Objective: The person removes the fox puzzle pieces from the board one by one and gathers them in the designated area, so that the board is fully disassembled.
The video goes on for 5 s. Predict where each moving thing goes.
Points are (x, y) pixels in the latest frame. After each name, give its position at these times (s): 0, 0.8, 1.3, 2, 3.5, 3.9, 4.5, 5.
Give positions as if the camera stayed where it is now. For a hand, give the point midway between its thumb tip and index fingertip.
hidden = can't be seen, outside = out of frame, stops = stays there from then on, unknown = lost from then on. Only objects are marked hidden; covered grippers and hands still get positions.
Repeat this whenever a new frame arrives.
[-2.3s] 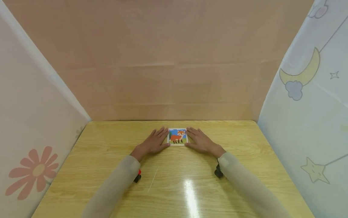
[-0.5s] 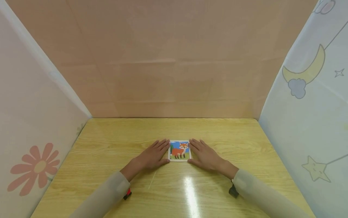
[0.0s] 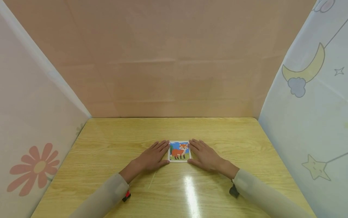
left hand: (172, 155) (175, 162) (175, 166) unknown
right hand: (191, 154) (188, 146) (182, 144) (177, 146) stops

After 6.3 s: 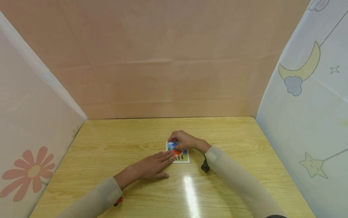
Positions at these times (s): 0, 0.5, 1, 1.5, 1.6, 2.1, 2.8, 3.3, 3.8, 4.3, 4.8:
blue and green corner puzzle piece: (171, 146) (171, 146) (171, 146) (171, 145) (172, 146) (175, 146) (183, 145) (190, 146) (197, 145) (200, 145) (200, 146)
right hand: (173, 147) (173, 148) (173, 148) (173, 146) (174, 147) (177, 147) (186, 147) (193, 148) (200, 147) stops

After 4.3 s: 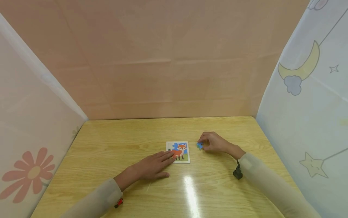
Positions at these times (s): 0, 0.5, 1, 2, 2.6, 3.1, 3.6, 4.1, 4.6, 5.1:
right hand: (204, 148) (203, 148) (203, 147) (186, 147) (179, 148) stops

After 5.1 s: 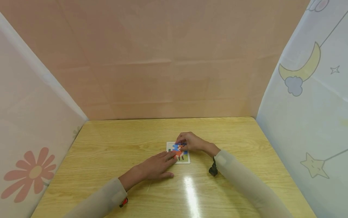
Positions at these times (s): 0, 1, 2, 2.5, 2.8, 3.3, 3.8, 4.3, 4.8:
blue puzzle piece with fox ear: (177, 147) (179, 145) (187, 145) (195, 145) (200, 145) (206, 146) (209, 147) stops
right hand: (180, 149) (182, 148) (192, 147) (199, 147) (204, 147) (211, 148) (214, 149) stops

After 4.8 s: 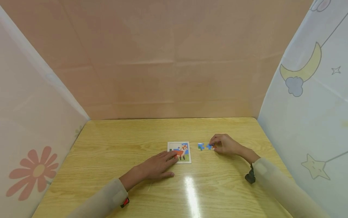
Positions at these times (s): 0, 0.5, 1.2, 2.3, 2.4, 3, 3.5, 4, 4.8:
right hand: (215, 149) (208, 147) (194, 147) (187, 150) stops

